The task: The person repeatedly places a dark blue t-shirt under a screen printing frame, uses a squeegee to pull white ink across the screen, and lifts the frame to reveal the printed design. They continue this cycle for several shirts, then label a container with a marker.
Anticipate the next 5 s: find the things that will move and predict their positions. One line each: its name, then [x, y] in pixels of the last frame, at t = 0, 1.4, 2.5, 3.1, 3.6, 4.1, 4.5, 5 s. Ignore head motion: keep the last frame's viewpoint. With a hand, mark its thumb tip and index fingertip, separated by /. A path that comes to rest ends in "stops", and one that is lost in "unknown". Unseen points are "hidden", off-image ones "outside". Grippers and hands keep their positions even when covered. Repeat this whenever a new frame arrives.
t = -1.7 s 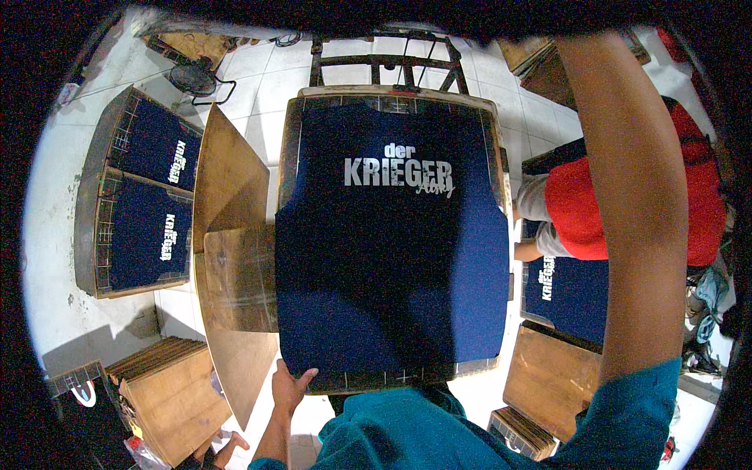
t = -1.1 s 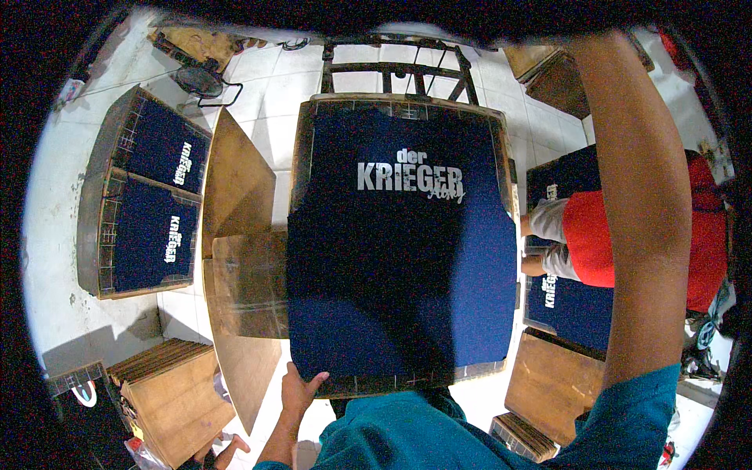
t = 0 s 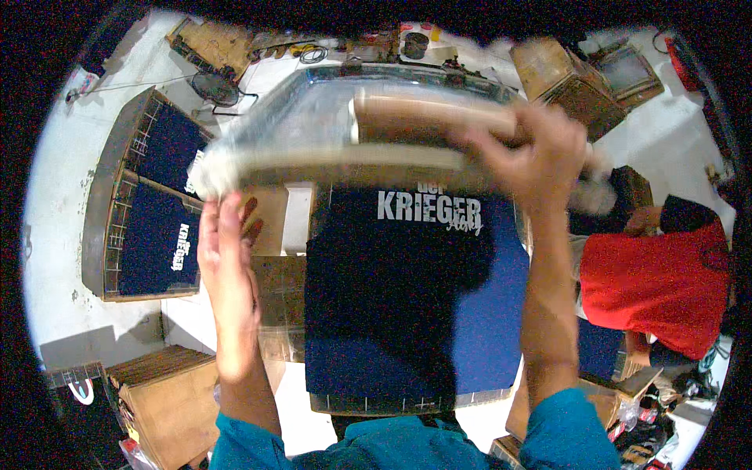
screen printing frame: [382, 129] [393, 190] [396, 189] [394, 189] [380, 184] [414, 40] [421, 38] [485, 61]
wooden squeegee: [458, 121] [426, 154] [429, 220] [429, 148] [439, 245] outside hidden hidden
navy t-shirt on wooden board: [250, 209] [250, 209] [250, 209] [250, 209] [250, 209] [250, 209] [243, 213] [238, 255]
left hand: [231, 231]/[238, 210] [289, 262]/[290, 272] [284, 257]/[291, 261] [280, 254]/[289, 255] [278, 253]/[286, 251] [281, 200]/[266, 185] [226, 237]/[223, 238] [203, 388]/[194, 370]
right hand: [462, 140]/[510, 127] [437, 157]/[432, 154] [440, 224]/[437, 206] [436, 153]/[429, 138] [463, 252]/[453, 239] [535, 10]/[576, 34] outside [534, 9]/outside

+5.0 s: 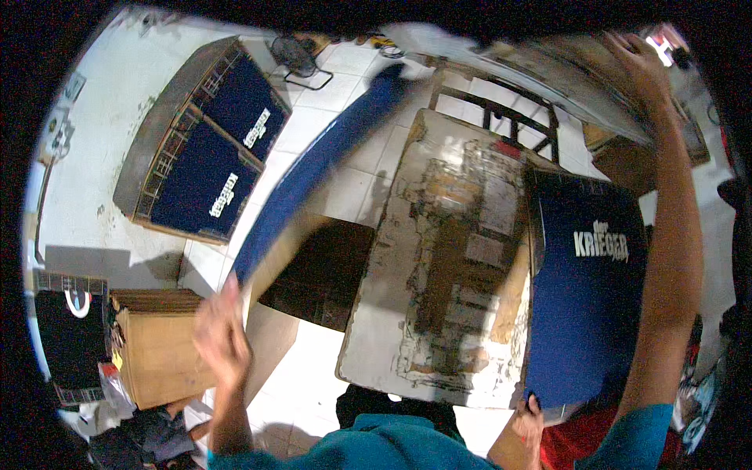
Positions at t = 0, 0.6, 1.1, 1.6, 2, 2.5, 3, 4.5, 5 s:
screen printing frame: [570, 76] hidden hidden hidden hidden hidden hidden [458, 193] [457, 196]
wooden squeegee: hidden hidden hidden hidden hidden hidden hidden [488, 242] [493, 190]
navy t-shirt on wooden board: [317, 182] [432, 281] [436, 281] [455, 286] [454, 285] [455, 282] [456, 277] [466, 279] [466, 279]
left hand: [232, 309]/[229, 286] [385, 410]/[380, 379] [304, 353]/[305, 367] [339, 352]/[332, 364] [347, 366]/[326, 355] [351, 369]/[328, 358] [355, 365]/[327, 356] [350, 232]/[345, 239] [350, 232]/[341, 240]
right hand: [613, 44]/[604, 32] [576, 43]/[617, 83] [573, 51]/[606, 80] [565, 29]/[606, 66] [569, 21]/[609, 54] [572, 15]/[626, 54] [585, 11]/[630, 52] [494, 242]/[492, 232] [501, 188]/[499, 186]

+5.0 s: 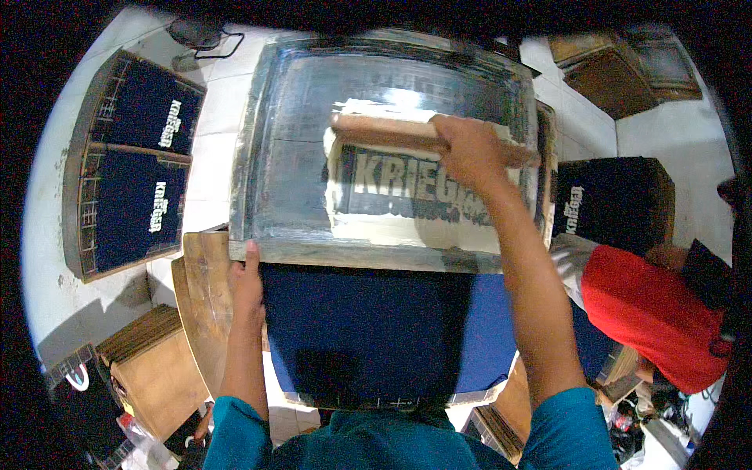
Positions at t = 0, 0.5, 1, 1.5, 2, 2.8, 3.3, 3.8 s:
screen printing frame: [385, 150] [393, 158] [392, 150] [381, 151] [384, 150] hidden hidden [656, 90]
wooden squeegee: [432, 139] [432, 251] [433, 204] [438, 222] [444, 125] hidden hidden hidden
navy t-shirt on wooden board: [200, 347] [200, 347] [200, 347] [200, 347] [200, 347] [200, 347] [227, 358] [182, 347]
left hand: [252, 243]/[253, 246] [246, 239]/[257, 243] [240, 242]/[253, 241] [238, 245]/[249, 240] [231, 248]/[239, 238] [82, 184]/[97, 139] [214, 346]/[198, 339] [170, 355]/[172, 356]
right hand: [443, 137]/[439, 134] [434, 254]/[425, 239] [444, 205]/[441, 188] [450, 231]/[449, 209] [452, 132]/[448, 123] unknown

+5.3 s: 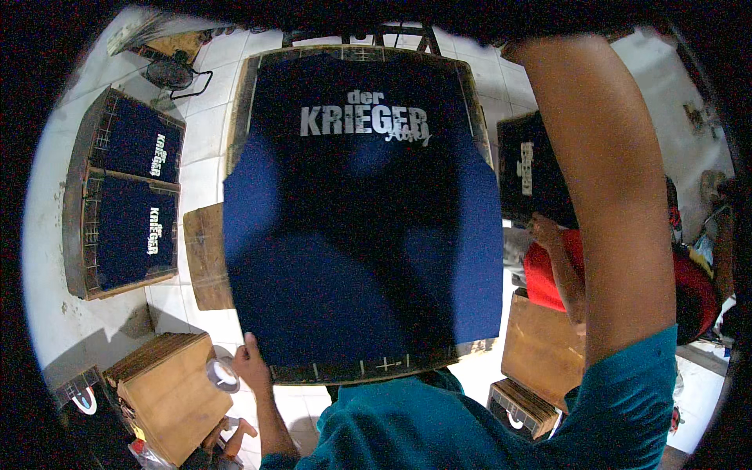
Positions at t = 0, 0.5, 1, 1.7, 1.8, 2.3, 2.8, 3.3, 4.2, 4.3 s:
screen printing frame: hidden hidden hidden outside outside [336, 110] [333, 119] [334, 134] [340, 135] [341, 137]
wooden squeegee: hidden hidden hidden hidden hidden [378, 137] [358, 74] [347, 111] [373, 99] [373, 104]
navy t-shirt on wooden board: [364, 217] [369, 214] [375, 210] [365, 200] [357, 200] stops
left hand: [250, 333]/[255, 357] [292, 355]/[267, 347] [300, 348]/[275, 344] [295, 331]/[259, 330] [265, 276]/[231, 266] [231, 197]/[241, 206] [246, 203]/[252, 216] stops

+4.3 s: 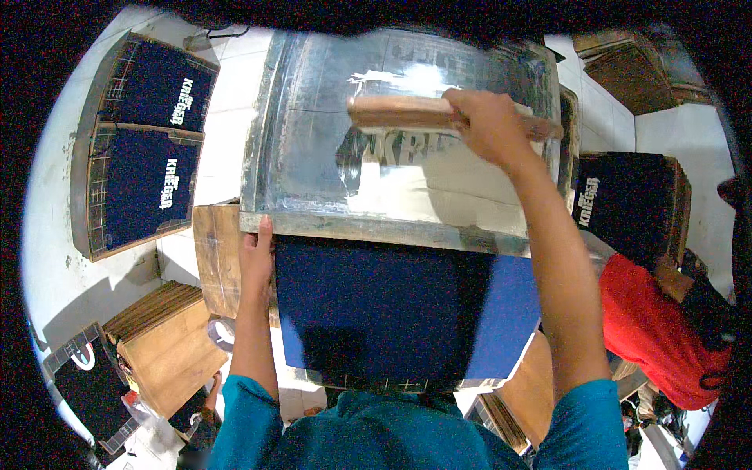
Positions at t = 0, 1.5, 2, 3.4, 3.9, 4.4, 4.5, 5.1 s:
screen printing frame: [399, 141] [413, 131] [415, 132] hidden hidden hidden hidden [317, 66]
wooden squeegee: [454, 117] [451, 216] [452, 216] hidden hidden hidden hidden [544, 9]
right hand: [461, 121]/[459, 110] [454, 219]/[445, 204] [454, 223]/[448, 209] unknown

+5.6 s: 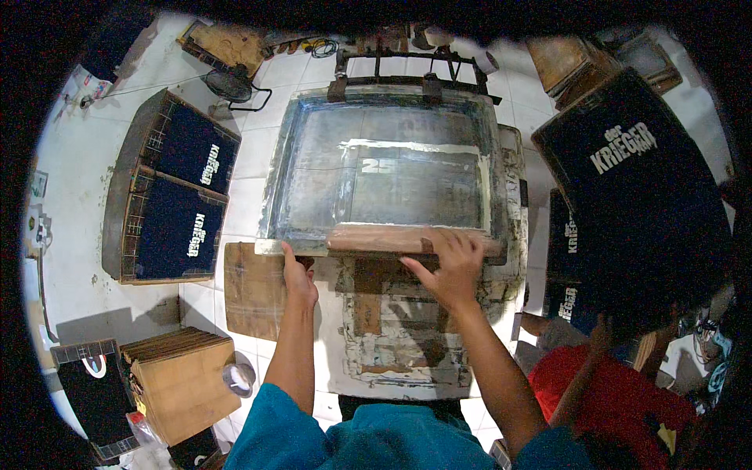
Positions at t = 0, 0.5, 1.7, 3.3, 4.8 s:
screen printing frame: [385, 170] [386, 174] [397, 177] [397, 168] [402, 174]
blue support rod: hidden hidden hidden [565, 363] [432, 307]
left hand: [283, 243]/[300, 242] [291, 248]/[305, 246] [300, 245]/[311, 242] [321, 235]/[330, 239] [411, 357]/[380, 354]
right hand: [413, 262]/[438, 236] [527, 290]/[520, 290] [523, 297]/[502, 297] [612, 355]/[624, 353] [539, 326]/[543, 318]

